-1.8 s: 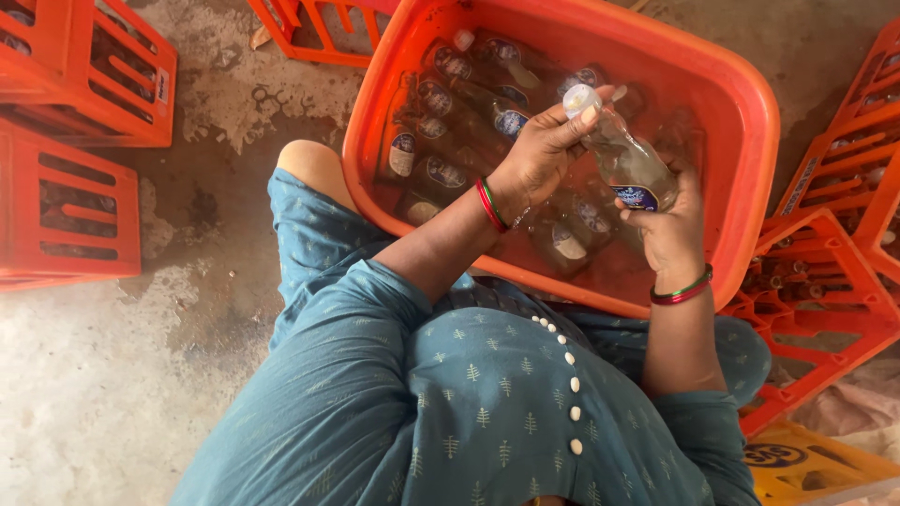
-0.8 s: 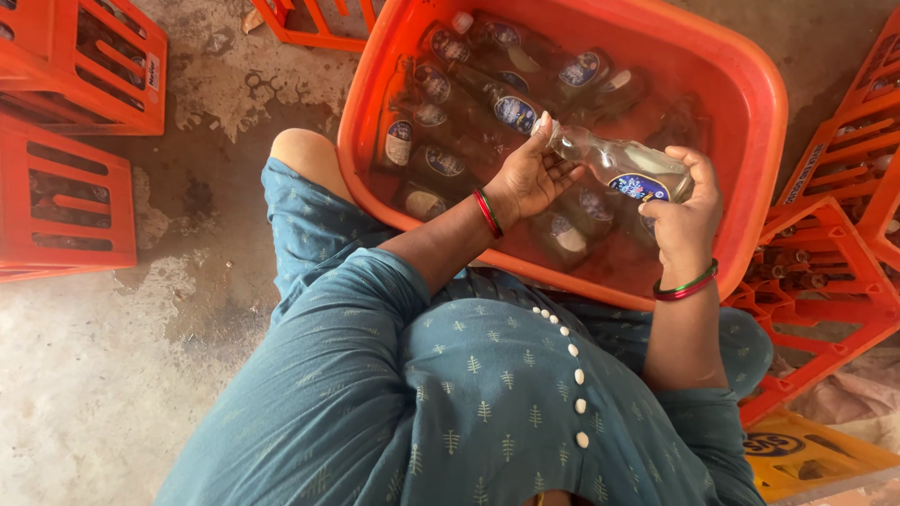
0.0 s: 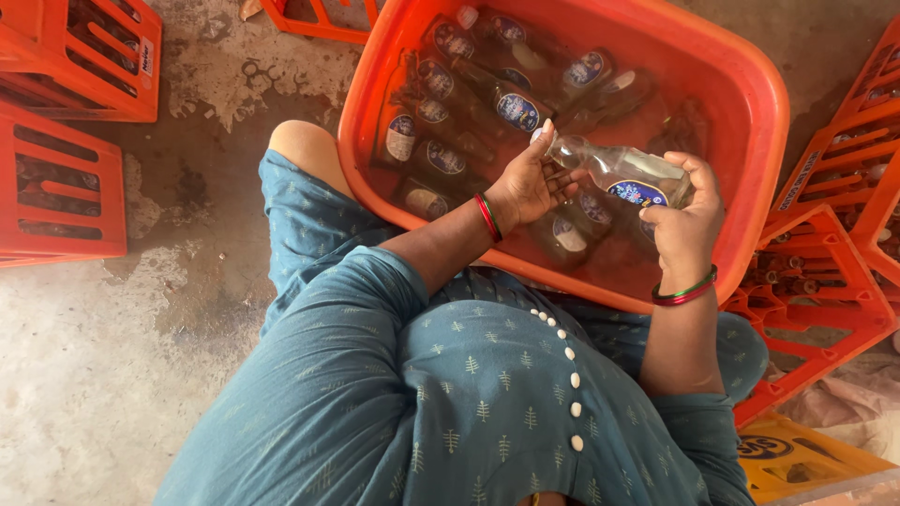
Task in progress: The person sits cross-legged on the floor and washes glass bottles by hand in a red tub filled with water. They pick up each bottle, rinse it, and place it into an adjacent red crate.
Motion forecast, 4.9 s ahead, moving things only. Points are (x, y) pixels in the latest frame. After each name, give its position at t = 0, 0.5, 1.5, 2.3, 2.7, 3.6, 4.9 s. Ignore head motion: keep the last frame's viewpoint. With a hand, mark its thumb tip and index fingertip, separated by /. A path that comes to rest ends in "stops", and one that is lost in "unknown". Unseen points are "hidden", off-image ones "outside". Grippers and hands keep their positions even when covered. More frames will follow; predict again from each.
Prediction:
left hand: (547, 123)/(568, 146) (546, 124)/(570, 150) (545, 127)/(569, 162) (544, 128)/(565, 164) (544, 129)/(568, 165) (545, 130)/(561, 170) (542, 134)/(560, 175)

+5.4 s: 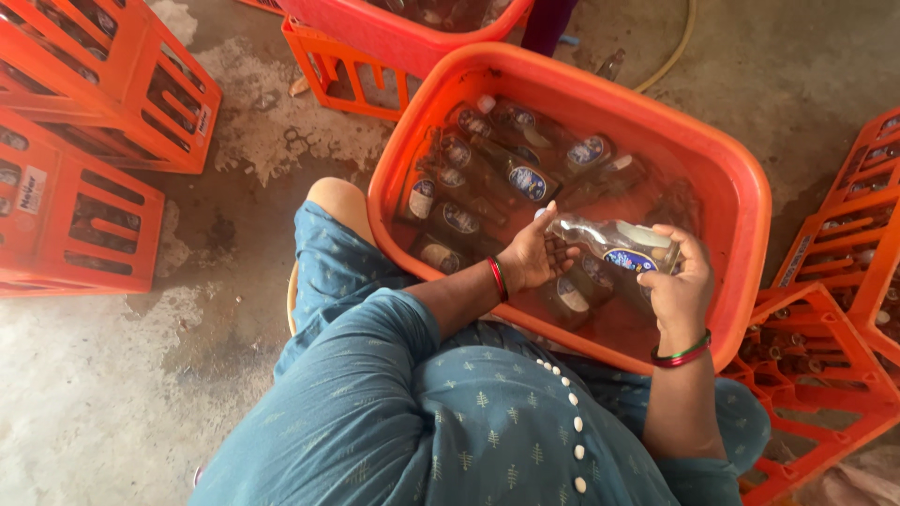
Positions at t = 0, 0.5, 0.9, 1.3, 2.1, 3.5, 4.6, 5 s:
left hand: (552, 203)/(568, 236) (554, 203)/(567, 239) (557, 208)/(572, 244) (556, 205)/(575, 231) (567, 207)/(579, 220) (579, 188)/(604, 185) (543, 194)/(583, 219) (540, 193)/(585, 221)

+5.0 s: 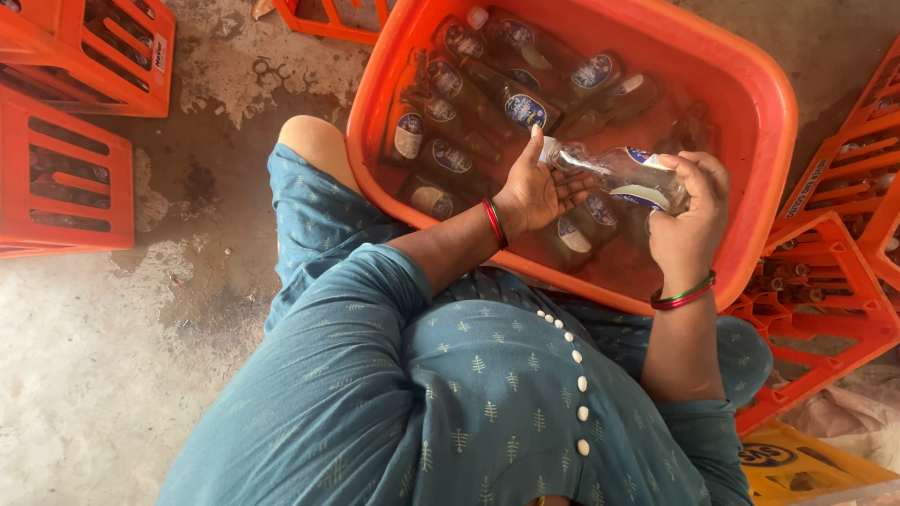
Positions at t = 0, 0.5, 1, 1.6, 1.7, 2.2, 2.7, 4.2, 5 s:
clear glass bottle with blue label and white top: (626, 174) (627, 175) (625, 179) (620, 153) (619, 153) (609, 160) (577, 181) (590, 228) (618, 224)
left hand: (532, 126)/(582, 156) (535, 125)/(583, 153) (542, 133)/(583, 163) (572, 165)/(590, 100) (571, 173)/(587, 102) (562, 190)/(586, 126) (567, 180)/(576, 107) (561, 206)/(613, 170) (550, 142)/(563, 141)
right hand: (660, 210)/(662, 163) (659, 210)/(662, 164) (660, 211)/(660, 176) (651, 212)/(636, 177) (652, 212)/(632, 168) (625, 214)/(596, 166) (612, 215)/(567, 183) (557, 253)/(605, 200) (580, 234)/(647, 215)

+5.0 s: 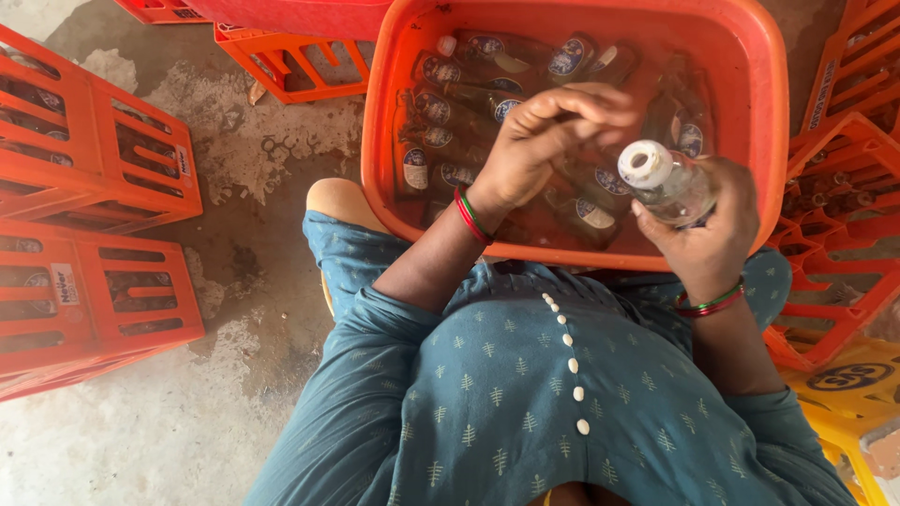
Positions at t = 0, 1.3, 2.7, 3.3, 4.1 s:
clear glass bottle with blue label and white top: (672, 184) outside (771, 237) (779, 234) (798, 227)
clear glass bottle with blue label: hidden (667, 173) (667, 173) (641, 189) (588, 135)
left hand: (585, 128)/(599, 124) (529, 172)/(530, 173) (584, 159)/(594, 146) (597, 180)/(582, 163) (534, 93)/(520, 95)
right hand: (634, 205)/(701, 167) outside (765, 227)/(774, 235) (837, 185)/(846, 180) (632, 153)/(641, 123)

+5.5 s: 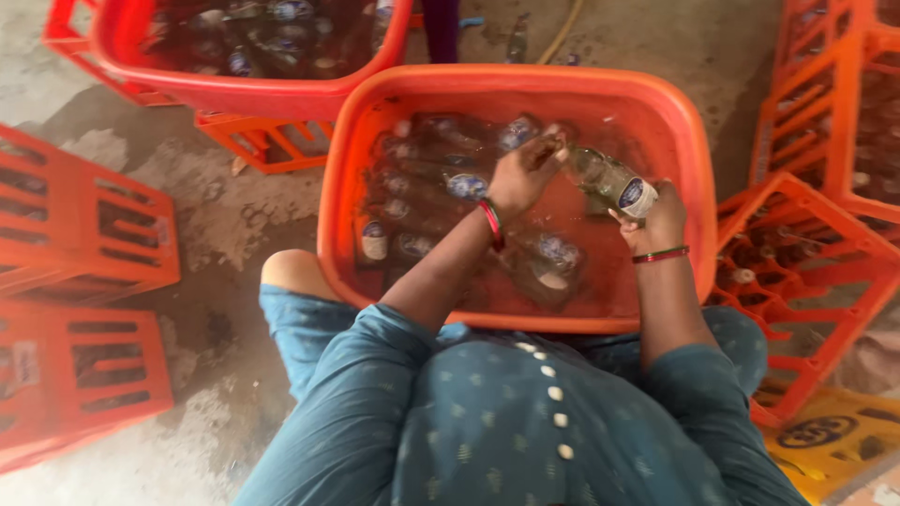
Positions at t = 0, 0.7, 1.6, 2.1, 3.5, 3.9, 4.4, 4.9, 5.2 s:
clear glass bottle with blue label: (607, 180) (605, 171) (588, 175) (607, 176) (593, 169) (592, 176) (588, 181) stops
left hand: (547, 154)/(546, 137) (543, 134)/(547, 124) (539, 148)/(539, 137) (540, 142)/(539, 136) (526, 151)/(544, 138) (505, 151)/(535, 154) (514, 163)/(531, 175) (512, 167)/(531, 182) (512, 168)/(528, 182)
right hand: (656, 175)/(627, 180) (657, 169)/(622, 175) (659, 168)/(623, 172) (662, 168)/(622, 171) (652, 164)/(636, 164) (647, 162)/(645, 164) (637, 165)/(637, 168) (640, 163)/(636, 167) (658, 160)/(635, 167)

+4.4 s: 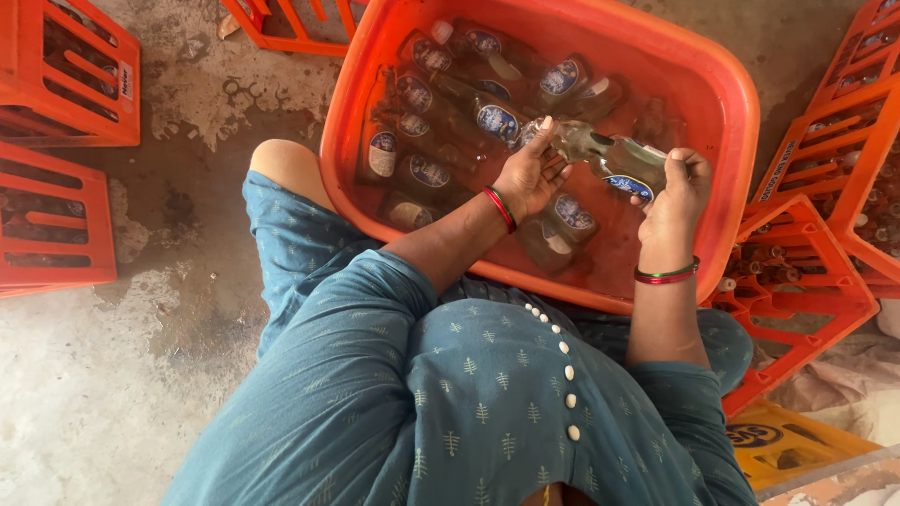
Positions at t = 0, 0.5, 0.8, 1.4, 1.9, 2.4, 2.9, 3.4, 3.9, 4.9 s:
left hand: (547, 120)/(559, 138) (545, 124)/(558, 145) (545, 124)/(555, 145) (533, 125)/(553, 147) stops
right hand: (678, 152)/(677, 155) (684, 150)/(676, 154) (704, 151)/(675, 154) (702, 152)/(674, 154) (700, 151)/(674, 154) (699, 150)/(674, 153) (696, 151)/(674, 154) (692, 150)/(673, 154) (677, 153)/(674, 150) (677, 153)/(681, 147)

